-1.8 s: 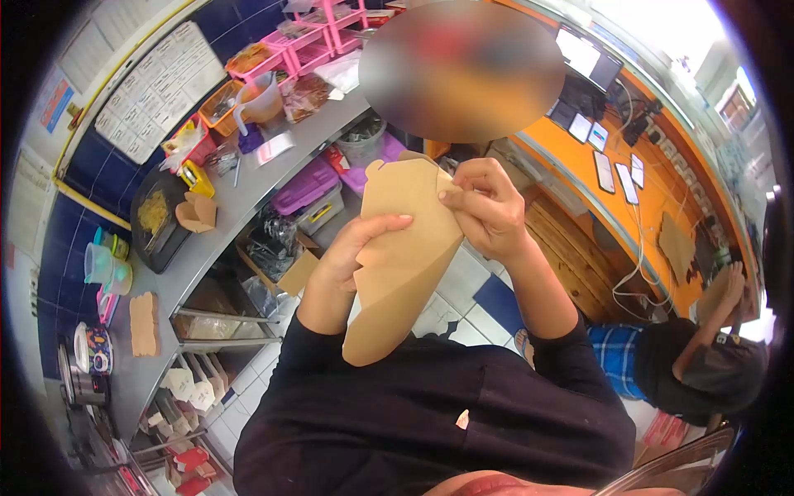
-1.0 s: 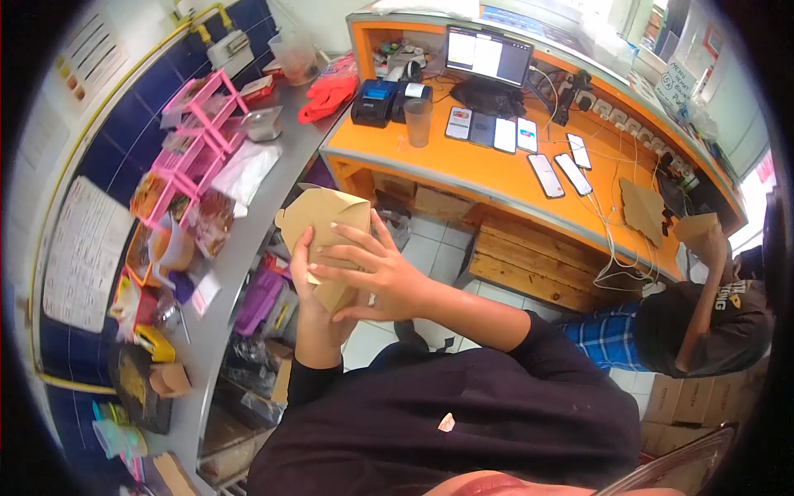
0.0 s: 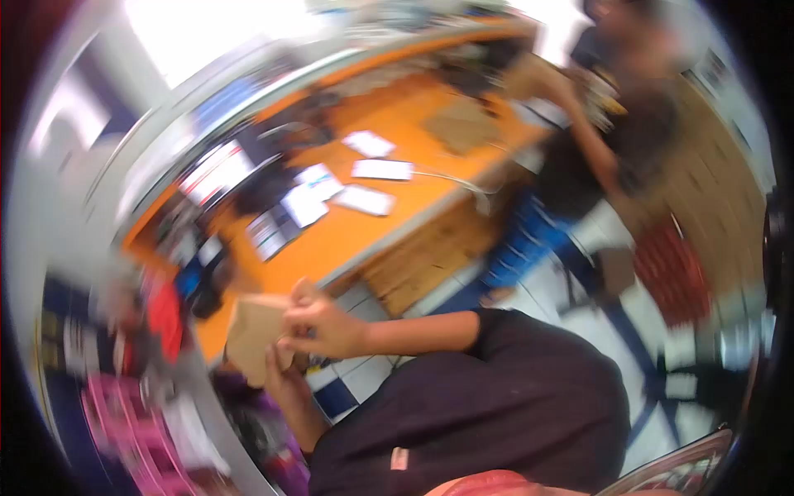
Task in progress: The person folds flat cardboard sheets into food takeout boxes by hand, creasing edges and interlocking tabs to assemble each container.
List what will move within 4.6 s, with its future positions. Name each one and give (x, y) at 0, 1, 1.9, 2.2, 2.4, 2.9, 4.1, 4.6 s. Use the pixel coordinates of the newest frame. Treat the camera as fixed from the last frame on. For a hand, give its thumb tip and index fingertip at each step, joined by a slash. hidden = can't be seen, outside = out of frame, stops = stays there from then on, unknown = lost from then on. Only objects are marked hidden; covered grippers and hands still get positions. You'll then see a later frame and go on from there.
brown cardboard takeout box: (258, 335) (435, 397) (502, 487) (458, 477) (415, 448) (318, 377) (240, 279) (165, 267)
left hand: (265, 347)/(270, 333) (415, 397)/(420, 378) (502, 488)/(501, 473) (461, 475)/(452, 471) (416, 443)/(401, 445) (304, 358)/(301, 352) (230, 269)/(198, 241) (189, 285)/(180, 273)
right hand: (288, 349)/(293, 336) (455, 416)/(465, 371) (503, 478)/(507, 466) (464, 469)/(453, 463) (427, 436)/(412, 428) (312, 352)/(296, 336) (240, 263)/(229, 259) (202, 269)/(185, 265)

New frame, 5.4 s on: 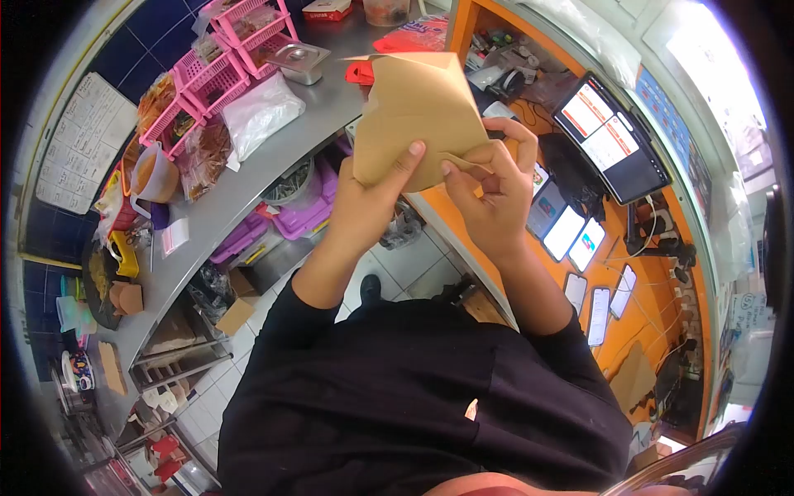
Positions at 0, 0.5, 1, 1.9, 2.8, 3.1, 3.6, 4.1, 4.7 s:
brown cardboard takeout box: (416, 120) (405, 138) (437, 193) (446, 215) (445, 189) (209, 340) (149, 410) (114, 289) (123, 288)
left hand: (410, 142)/(413, 137) (402, 165)/(410, 123) (421, 199)/(440, 164) (445, 197)/(457, 176) (475, 279)/(482, 242) (261, 392)/(248, 380) (165, 420)/(121, 433) (138, 345)/(110, 348) (128, 308)/(109, 303)
right hand: (446, 167)/(458, 161) (443, 180)/(479, 134) (446, 160)/(461, 120) (500, 200)/(486, 196) (484, 258)/(502, 174) (255, 389)/(220, 346) (144, 404)/(130, 386) (106, 310)/(111, 306) (117, 311)/(118, 307)

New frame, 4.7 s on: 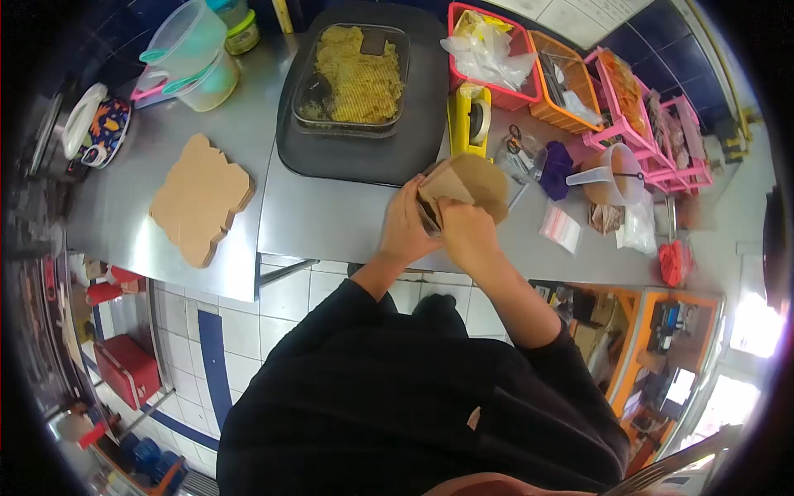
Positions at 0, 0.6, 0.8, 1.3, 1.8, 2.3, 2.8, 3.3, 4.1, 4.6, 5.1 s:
brown cardboard takeout box: (464, 190) (447, 195) (437, 198) (415, 212) (404, 205) stops
brown cardboard takeout box: (431, 211) (410, 208) (400, 213) (374, 236) hidden hidden hidden hidden hidden hidden hidden
die-cut brown cardboard box sheet: (200, 198) (200, 198) (197, 198) (191, 197) (198, 180) (437, 320) (580, 400) (574, 447) (563, 473) stops
left hand: (448, 228)/(417, 176) (259, 195)/(225, 181) (246, 197)/(229, 187) (230, 189)/(225, 196) (128, 212)/(160, 167) (283, 448)/(376, 288) (540, 424)/(556, 427) (586, 434)/(592, 429) (590, 449)/(612, 427) (549, 472)/(580, 451) (586, 450)/(593, 432)
right hand: (443, 220)/(446, 215) (415, 200)/(426, 175) (429, 188)/(440, 166) (367, 247)/(373, 222) (278, 225)/(286, 157) (382, 349)/(405, 361) (554, 423)/(578, 426) (594, 453)/(602, 454) (582, 459)/(585, 463) (600, 461)/(615, 458) (601, 456)/(605, 459)

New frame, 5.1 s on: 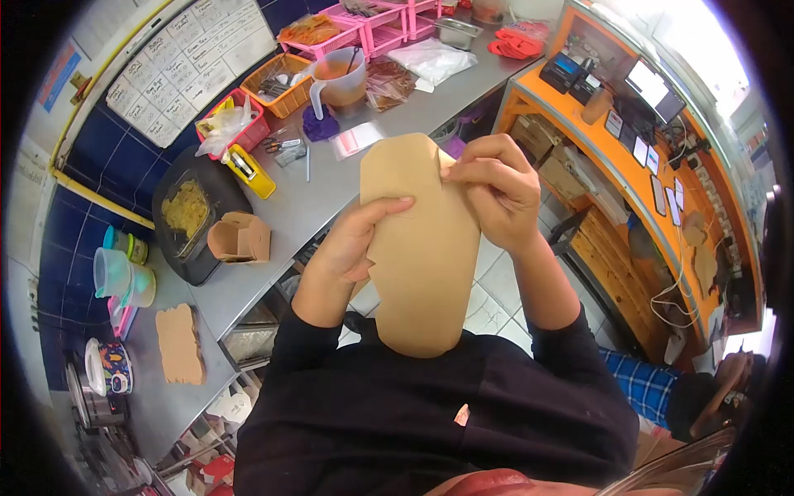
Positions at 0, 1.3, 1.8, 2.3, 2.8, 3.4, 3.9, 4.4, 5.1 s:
die-cut brown cardboard box sheet: (419, 242) (449, 249) (543, 239) (553, 203) (478, 273) (630, 263) (696, 208) (684, 156) (654, 137)
left hand: (403, 199)/(424, 184) (442, 237)/(453, 220) (517, 260)/(520, 246) (514, 248)/(528, 167) (473, 226)/(484, 209) (602, 284)/(604, 272) (690, 228)/(689, 189) (682, 163)/(680, 161) (645, 129)/(645, 140)
right hand: (472, 180)/(449, 172) (484, 207)/(488, 189) (584, 223)/(581, 222) (525, 240)/(547, 215) (490, 245)/(490, 228) (627, 306)/(634, 302) (691, 238)/(691, 246) (692, 174)/(695, 182) (671, 167)/(676, 152)

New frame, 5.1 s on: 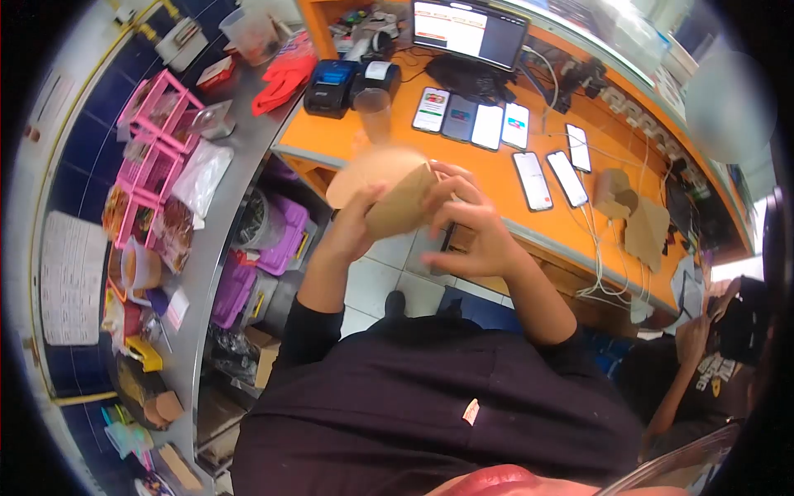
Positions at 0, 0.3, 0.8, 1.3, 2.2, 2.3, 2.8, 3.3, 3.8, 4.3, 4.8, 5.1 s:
die-cut brown cardboard box sheet: (387, 195) (361, 207) (347, 197) (320, 157) (283, 167) (326, 173) (473, 210) (578, 204) (650, 215) (644, 211) (632, 193) (620, 192)
left hand: (372, 183)/(401, 183) (390, 292)/(382, 218) (349, 253)/(357, 224) (329, 211)/(326, 187) (320, 232)/(332, 210) (311, 227)/(322, 214) (447, 233)/(458, 230) (571, 255)/(565, 252) (604, 252)/(608, 189) (631, 224)/(635, 214) (630, 211)/(636, 204) (608, 225)/(622, 211)
right hand: (429, 252)/(435, 215) (393, 213)/(391, 160) (357, 217)/(350, 184) (349, 222)/(344, 208) (336, 235)/(342, 210) (341, 243)/(350, 227) (475, 262)/(483, 262) (578, 258)/(576, 256) (638, 287)/(644, 295) (647, 248)/(656, 255) (641, 230)/(649, 239) (623, 240)/(657, 226)

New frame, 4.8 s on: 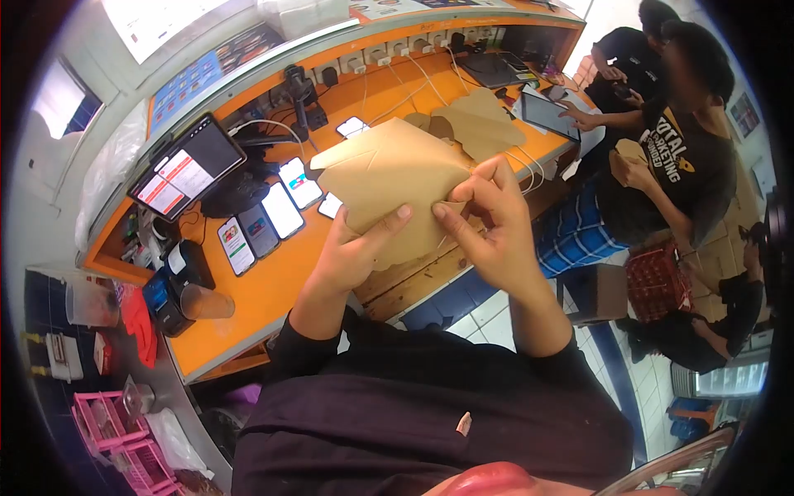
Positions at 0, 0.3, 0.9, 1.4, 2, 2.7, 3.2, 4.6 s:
die-cut brown cardboard box sheet: (391, 188) (380, 203) (372, 233) (367, 222) (401, 254) (407, 235) (421, 253) (330, 180)
left hand: (406, 209)/(411, 185) (401, 246)/(404, 208) (362, 270)/(378, 225) (368, 273)/(382, 224) (358, 211)/(341, 155) (398, 213)/(389, 201) (402, 209)/(403, 192) (338, 191)/(337, 163)
right hand: (437, 211)/(455, 204) (427, 244)/(450, 181) (440, 208)/(430, 193) (432, 234)/(432, 210) (430, 215)/(439, 209) (437, 210)/(432, 198) (443, 210)/(433, 195) (369, 185)/(384, 178)

